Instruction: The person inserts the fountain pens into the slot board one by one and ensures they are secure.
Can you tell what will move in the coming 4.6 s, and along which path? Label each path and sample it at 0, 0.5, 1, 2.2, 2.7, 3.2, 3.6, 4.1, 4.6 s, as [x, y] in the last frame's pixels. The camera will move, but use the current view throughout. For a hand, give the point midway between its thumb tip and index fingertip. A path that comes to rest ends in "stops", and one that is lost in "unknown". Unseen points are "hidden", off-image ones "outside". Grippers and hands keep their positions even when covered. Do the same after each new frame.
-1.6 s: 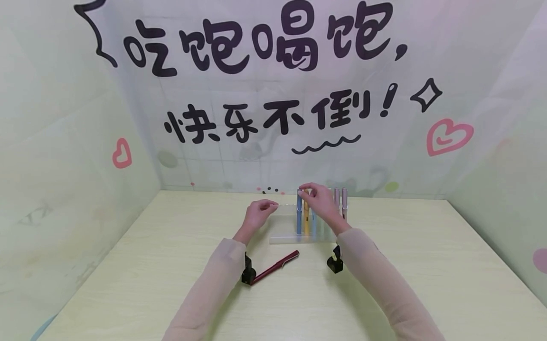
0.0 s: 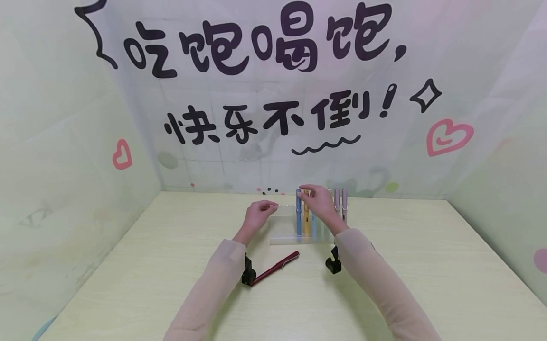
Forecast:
dark red fountain pen: [276, 268] [276, 268] [276, 268] [276, 267] [278, 265] [287, 254] [297, 254] [305, 249] [306, 237]
right hand: [291, 190] [295, 194] [291, 227] [286, 256] [290, 253] [296, 239] [298, 228] [296, 218] [296, 208]

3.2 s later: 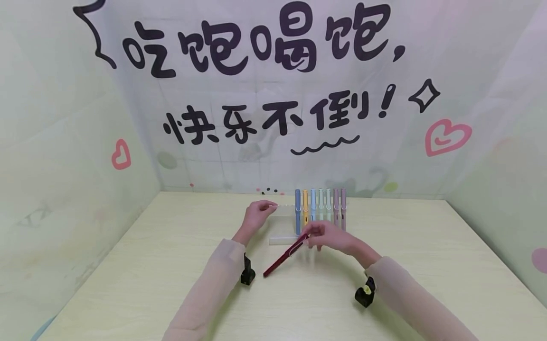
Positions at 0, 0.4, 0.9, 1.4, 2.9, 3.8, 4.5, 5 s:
dark red fountain pen: [286, 255] [297, 254] [305, 250] [305, 237] [293, 208] [294, 215] stops
right hand: [296, 240] [297, 228] [296, 219] [295, 208] [290, 185] [288, 194] [282, 196] [283, 194]

